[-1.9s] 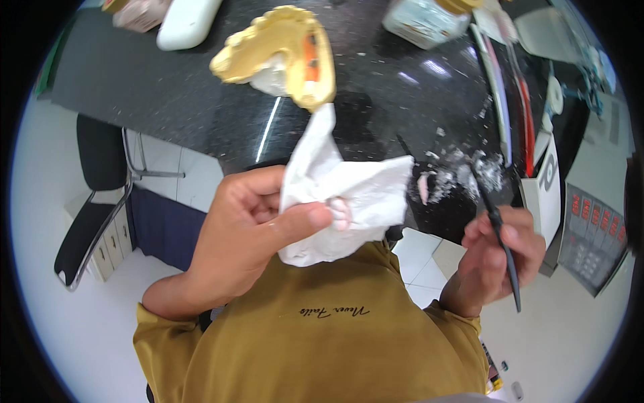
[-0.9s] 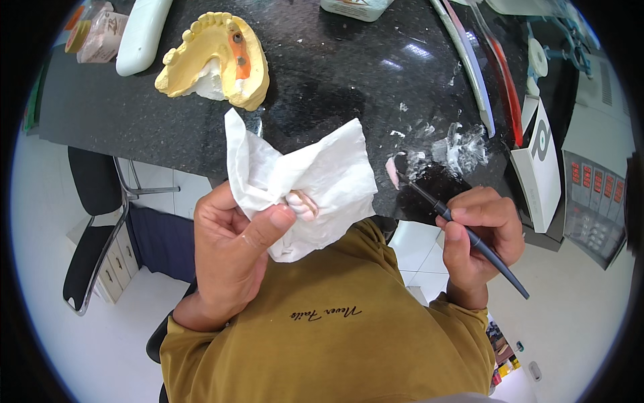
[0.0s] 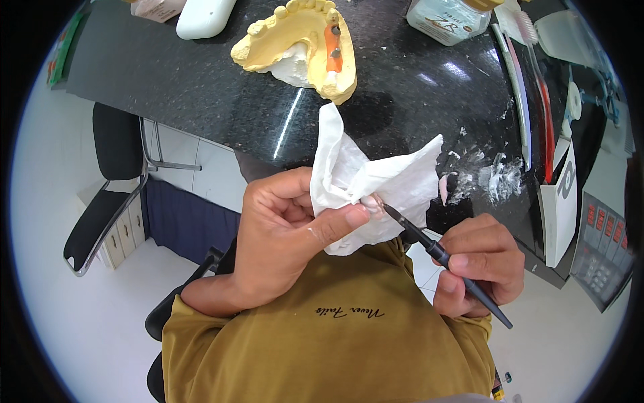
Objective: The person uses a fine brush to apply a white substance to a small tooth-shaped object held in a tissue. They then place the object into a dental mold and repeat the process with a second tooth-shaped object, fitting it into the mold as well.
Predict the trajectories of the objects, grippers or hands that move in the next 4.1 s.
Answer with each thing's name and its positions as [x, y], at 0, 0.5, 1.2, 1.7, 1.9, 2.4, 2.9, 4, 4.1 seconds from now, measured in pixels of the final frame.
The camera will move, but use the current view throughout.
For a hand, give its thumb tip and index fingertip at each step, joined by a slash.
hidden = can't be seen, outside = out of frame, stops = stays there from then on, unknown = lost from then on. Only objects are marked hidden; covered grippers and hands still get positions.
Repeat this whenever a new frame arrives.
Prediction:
black fine brush: [443, 257] [441, 260] [442, 257] [450, 257] [444, 258] [485, 249] [477, 251] [488, 249] [488, 248]
right hand: [430, 266]/[458, 257] [429, 267]/[453, 258] [426, 267]/[453, 257] [434, 267]/[462, 257] [430, 267]/[456, 259] [462, 272]/[490, 253] [464, 269]/[486, 254] [477, 245]/[494, 239] [477, 245]/[493, 239]

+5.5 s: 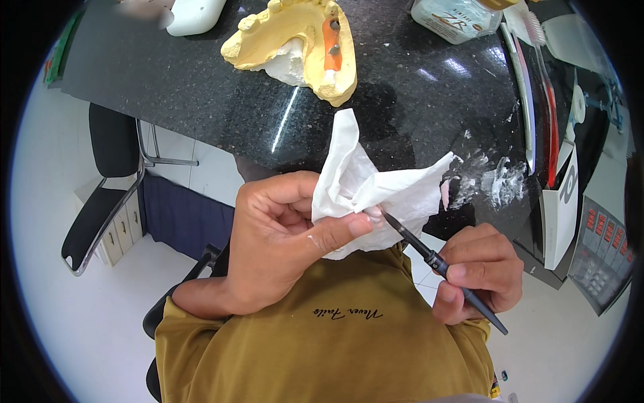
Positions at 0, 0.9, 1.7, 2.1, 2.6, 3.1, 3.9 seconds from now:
black fine brush: [441, 267] [444, 266] [442, 265] [447, 267] [448, 265] [464, 264] [442, 266]
white tissue: [376, 194] [378, 196] [375, 192] [374, 192] [374, 189] [372, 196] [364, 202]
left hand: [365, 223]/[367, 196] [365, 226]/[367, 206] [363, 222]/[364, 195] [365, 221]/[365, 191] [363, 220]/[368, 190] [359, 214]/[366, 195] [355, 207]/[364, 195]
right hand: [425, 276]/[455, 267] [431, 276]/[459, 265] [424, 277]/[454, 268] [427, 279]/[458, 269] [424, 275]/[452, 266] [438, 280]/[472, 267] [426, 273]/[448, 269]

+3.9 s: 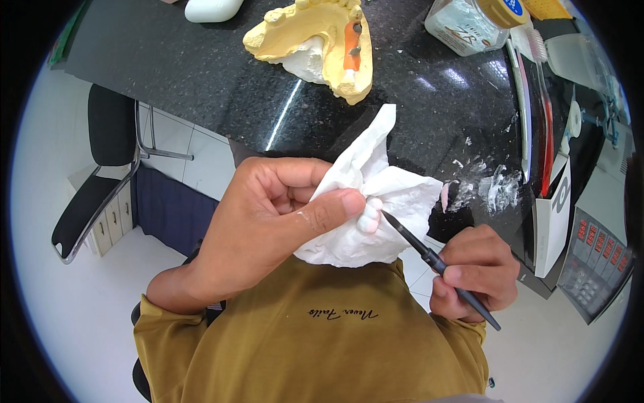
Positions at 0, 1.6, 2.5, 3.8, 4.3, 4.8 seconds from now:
black fine brush: [440, 266] [437, 272] [488, 251] [435, 278] [431, 275] [431, 273]
left hand: [362, 204]/[368, 194] [356, 201]/[365, 194] [339, 197]/[358, 178] [361, 234]/[367, 186] [360, 235]/[367, 190] [361, 237]/[368, 191]
right hand: [423, 274]/[447, 268] [421, 282]/[445, 277] [482, 249]/[493, 242] [422, 294]/[445, 285] [417, 288]/[438, 279] [417, 287]/[439, 278]

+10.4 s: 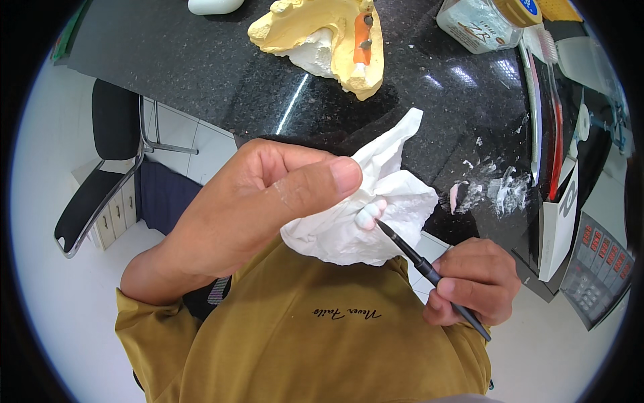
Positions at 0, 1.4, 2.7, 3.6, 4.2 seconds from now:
black fine brush: [433, 276] [439, 277] [445, 272] [533, 261] [523, 250]
white tissue: [370, 199] [366, 200] [361, 201] [396, 181] [394, 173]
small white and pink dental bridge: [370, 214] [372, 212] [378, 199] [404, 173] [397, 170]
left hand: [365, 165]/[372, 197] [348, 154]/[371, 186] [322, 127]/[364, 168] [338, 103]/[376, 130] [334, 107]/[362, 125]
right hand: [421, 289]/[443, 281] [424, 290]/[446, 282] [435, 277]/[455, 278] [536, 256]/[537, 250] [522, 244]/[527, 241]

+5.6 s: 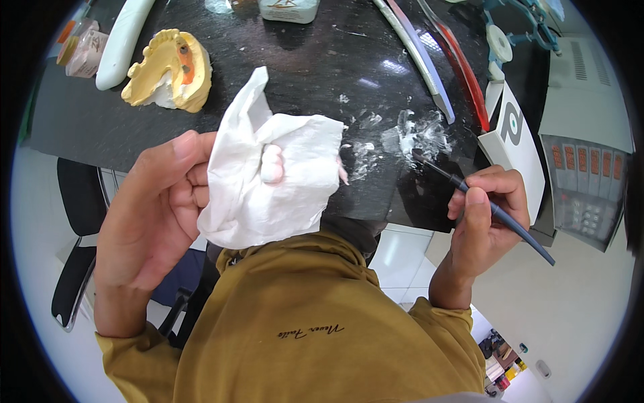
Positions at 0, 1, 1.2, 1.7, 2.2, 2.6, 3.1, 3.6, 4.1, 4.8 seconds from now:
black fine brush: [477, 197] [356, 247] [355, 245] [357, 249] [355, 246] [397, 260] hidden [531, 0] [516, 192] [363, 246]
white tissue: [270, 169] [267, 177] [266, 177] [265, 178] [266, 178] [258, 177] [269, 163] [261, 167] [269, 166] [261, 174]
left hand: [177, 125]/[247, 138] [208, 131]/[270, 150] [204, 133]/[270, 152] [203, 129]/[271, 148] [204, 129]/[268, 148] [199, 129]/[277, 146] [199, 128]/[269, 138] [195, 142]/[264, 146] [209, 127]/[280, 138] [207, 131]/[277, 147]
right hand: [472, 184]/[475, 183] [347, 255]/[355, 246] [347, 258]/[355, 246] [346, 259]/[357, 245] [345, 256]/[353, 243] [382, 271]/[401, 259] unknown

